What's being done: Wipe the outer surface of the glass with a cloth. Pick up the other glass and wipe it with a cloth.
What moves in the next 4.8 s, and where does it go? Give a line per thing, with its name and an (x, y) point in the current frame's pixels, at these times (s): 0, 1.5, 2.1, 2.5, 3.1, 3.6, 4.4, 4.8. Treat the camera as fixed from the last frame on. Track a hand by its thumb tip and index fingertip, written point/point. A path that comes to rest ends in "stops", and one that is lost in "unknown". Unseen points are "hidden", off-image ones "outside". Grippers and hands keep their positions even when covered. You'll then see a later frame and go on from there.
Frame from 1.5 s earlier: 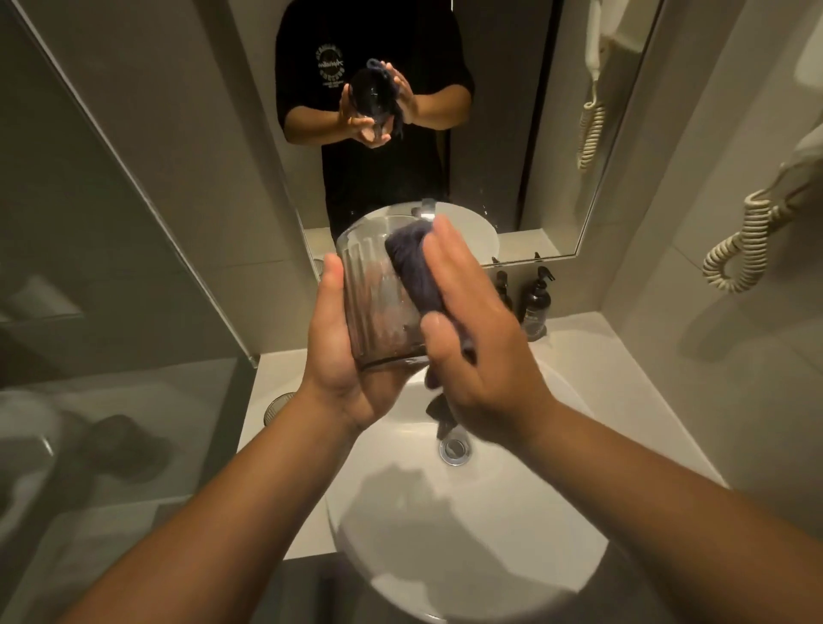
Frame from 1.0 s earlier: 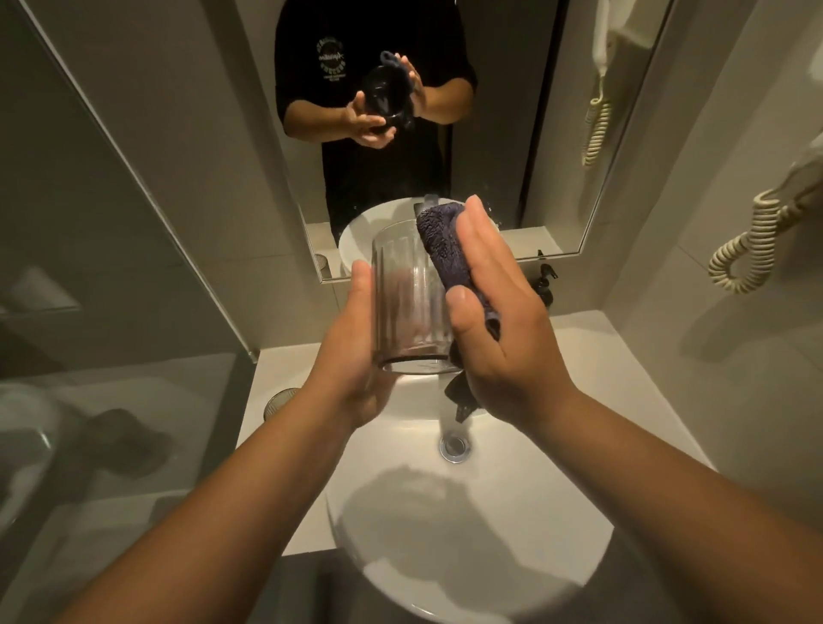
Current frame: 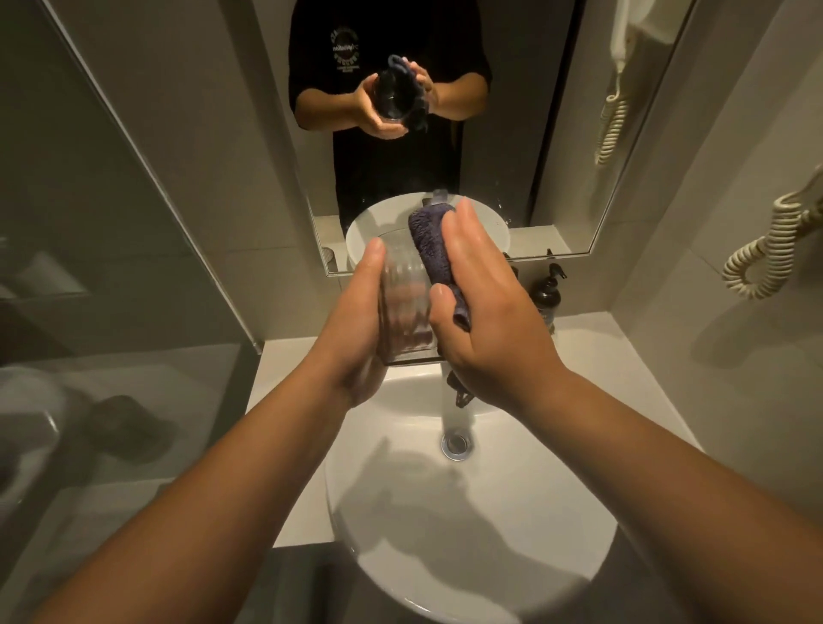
clear glass mug with handle: (409, 299) (361, 284) (370, 294) (319, 296) (376, 510) (383, 613) (299, 320) (306, 339)
dark purple cloth: (435, 251) (424, 345) (405, 292) (448, 430) (479, 569) (518, 600) stops
left hand: (372, 238)/(431, 248) (309, 251)/(373, 264) (333, 259)/(396, 278) (292, 273)/(303, 275) (401, 570)/(345, 455) outside/(320, 567) (298, 340)/(279, 303) (303, 356)/(290, 323)
right hand: (439, 284)/(449, 214) (449, 376)/(426, 343) (426, 321)/(405, 287) (453, 453)/(441, 431) outside/(470, 583) outside/(421, 551) (290, 342)/(309, 295) (304, 357)/(312, 321)

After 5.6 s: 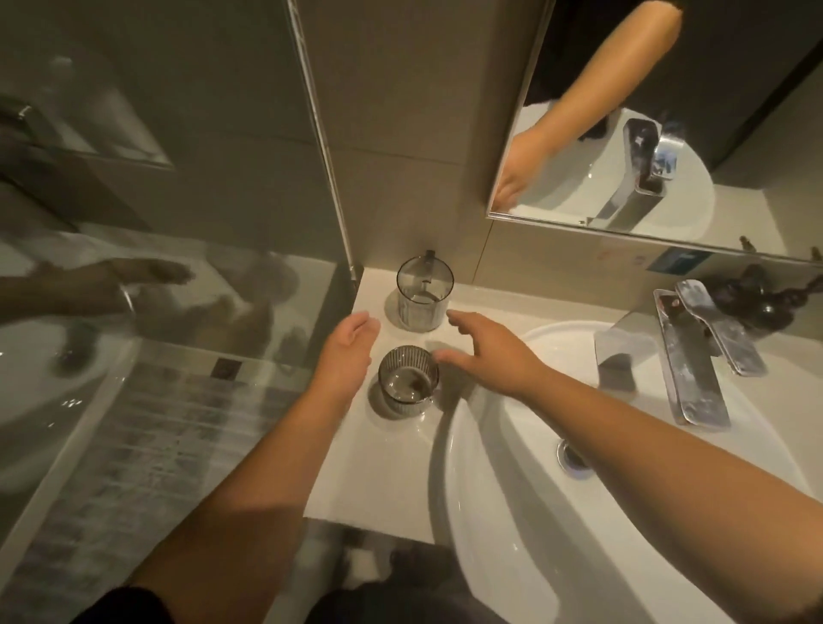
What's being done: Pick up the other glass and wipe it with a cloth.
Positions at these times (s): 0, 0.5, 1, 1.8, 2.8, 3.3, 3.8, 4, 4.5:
ribbed smoky glass tumbler: (408, 380) (408, 384) (460, 400) (569, 596) outside (659, 616) (699, 582) outside outside
dark purple cloth: outside outside outside (572, 619) (606, 574) (599, 538) (653, 571) (705, 584) outside
left hand: (375, 322)/(368, 313) (420, 422)/(405, 363) (484, 446)/(450, 363) outside/(551, 547) outside/(696, 616) outside/(721, 533) (685, 478)/(705, 499) (766, 501)/outside outside
right hand: (433, 354)/(449, 309) (419, 407)/(428, 363) (485, 439)/(485, 368) outside outside outside outside outside outside

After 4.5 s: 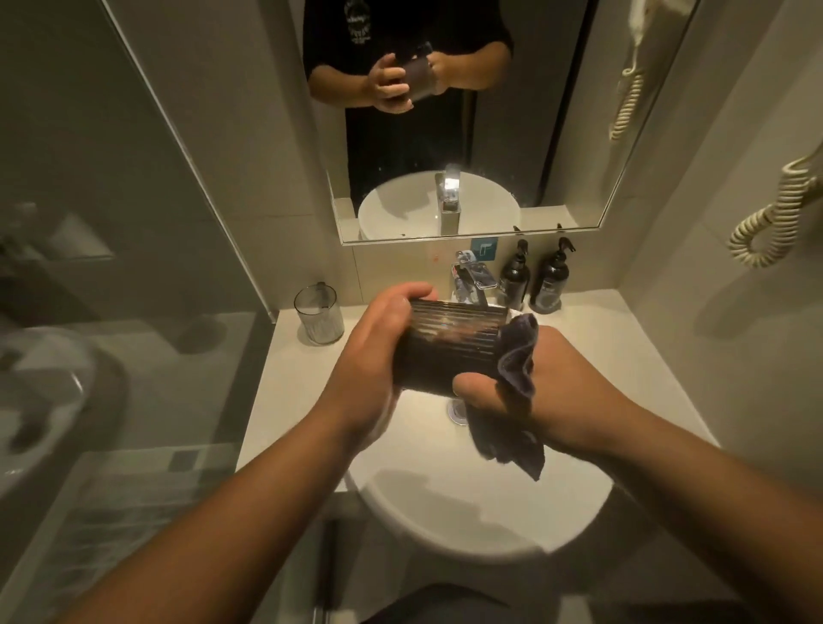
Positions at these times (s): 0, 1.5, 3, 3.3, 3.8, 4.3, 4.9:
ribbed smoky glass tumbler: (450, 347) (450, 318) (448, 310) (457, 308) (454, 304) (452, 286) (455, 293)
dark purple cloth: (513, 386) (521, 379) (509, 387) (508, 386) (494, 399) (531, 354) (532, 358)
left hand: (402, 289)/(435, 287) (391, 252)/(445, 246) (416, 258)/(455, 240) (403, 235)/(444, 236) (419, 227)/(460, 245) (408, 226)/(449, 224) (410, 247)/(443, 236)
right hand: (451, 391)/(441, 373) (442, 402)/(447, 398) (427, 409)/(453, 383) (408, 414)/(453, 379) (453, 388)/(454, 372) (442, 344)/(440, 299) (455, 337)/(439, 288)

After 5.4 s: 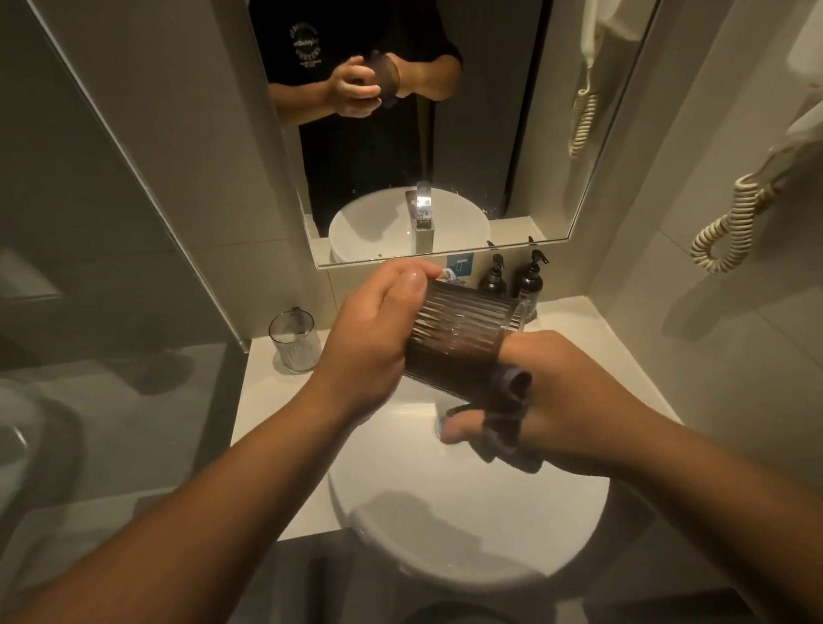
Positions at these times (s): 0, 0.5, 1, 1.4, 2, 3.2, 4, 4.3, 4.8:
ribbed smoky glass tumbler: (460, 338) (409, 311) (442, 334) (419, 329) (435, 317) (458, 296) (446, 298) (440, 291) (444, 287)
dark purple cloth: (505, 409) (550, 297) (481, 282) (430, 282) (469, 266) (512, 277) (498, 271) (472, 241) (494, 250)
left hand: (418, 268)/(453, 271) (356, 282)/(401, 295) (418, 275)/(445, 282) (387, 252)/(452, 267) (380, 244)/(432, 255) (399, 215)/(475, 255) (387, 224)/(460, 261) (405, 216)/(454, 249) (395, 206)/(470, 241)
right hand: (435, 427)/(469, 418) (518, 294)/(510, 252) (480, 309)/(473, 308) (435, 338)/(435, 272) (476, 297)/(493, 224) (523, 264)/(520, 209) (508, 267)/(509, 207) (480, 275)/(499, 206) (503, 257)/(517, 185)

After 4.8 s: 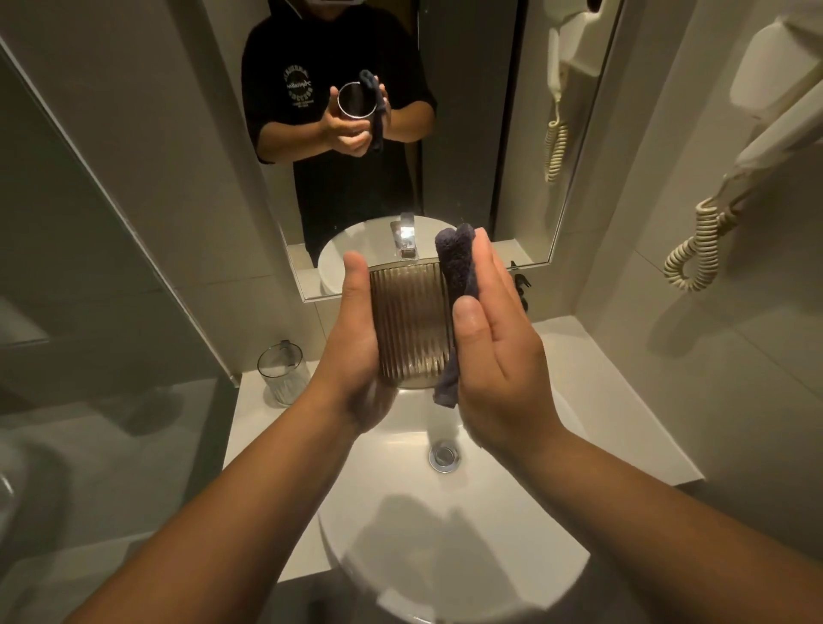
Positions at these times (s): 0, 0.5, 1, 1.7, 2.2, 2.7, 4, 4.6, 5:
ribbed smoky glass tumbler: (413, 324) (406, 334) (403, 325) (401, 323) (418, 339) (400, 329) (354, 313) (352, 304) (366, 390)
dark purple cloth: (455, 289) (430, 281) (424, 269) (423, 263) (463, 291) (442, 325) (368, 301) (396, 440) (485, 481)
left hand: (358, 253)/(438, 278) (356, 254)/(436, 271) (356, 251)/(426, 270) (344, 251)/(402, 281) (357, 258)/(440, 289) (354, 273)/(418, 295) (328, 270)/(389, 287) (304, 273)/(350, 281) (398, 412)/(338, 330)
right hand: (463, 296)/(473, 228) (443, 318)/(459, 244) (438, 306)/(454, 237) (437, 298)/(449, 227) (477, 282)/(460, 223) (460, 355)/(445, 295) (400, 334)/(367, 305) (420, 445)/(394, 437) (501, 498)/(477, 495)

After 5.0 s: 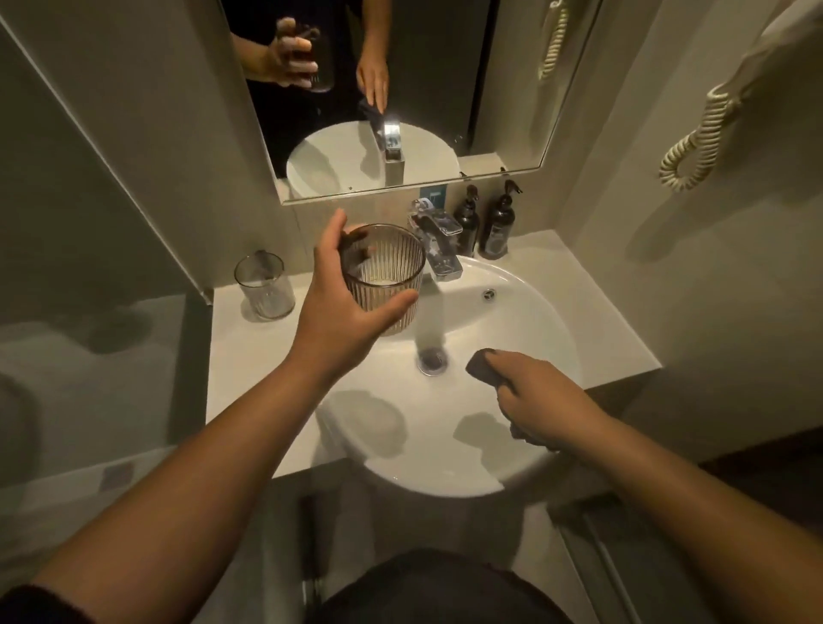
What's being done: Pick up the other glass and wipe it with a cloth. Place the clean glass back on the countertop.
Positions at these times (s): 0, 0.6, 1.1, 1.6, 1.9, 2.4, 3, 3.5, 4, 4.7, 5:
ribbed smoky glass tumbler: (382, 274) (484, 491) outside outside (633, 520) (316, 266) (301, 225) (313, 234) (316, 234) (288, 219) (288, 219)
dark purple cloth: (486, 369) (485, 456) (508, 464) (508, 464) (508, 464) (508, 464) (508, 464) hidden hidden hidden hidden
left hand: (419, 293)/(346, 211) (460, 452)/(388, 365) (470, 516)/(368, 420) (529, 482)/(454, 375) (482, 433)/(408, 335) (344, 307)/(314, 254) (332, 268)/(309, 241) (338, 274)/(319, 253) (335, 275)/(317, 254) (266, 300)/(261, 306) (267, 292)/(221, 262)
right hand: (507, 379)/(485, 378) (482, 483)/(487, 449) (485, 502)/(489, 430) (507, 503)/(497, 393) (457, 443)/(461, 334) (341, 308)/(345, 250) (328, 268)/(328, 235) (340, 273)/(340, 250) (348, 271)/(348, 248) (313, 254)/(308, 235) (271, 271)/(269, 243)

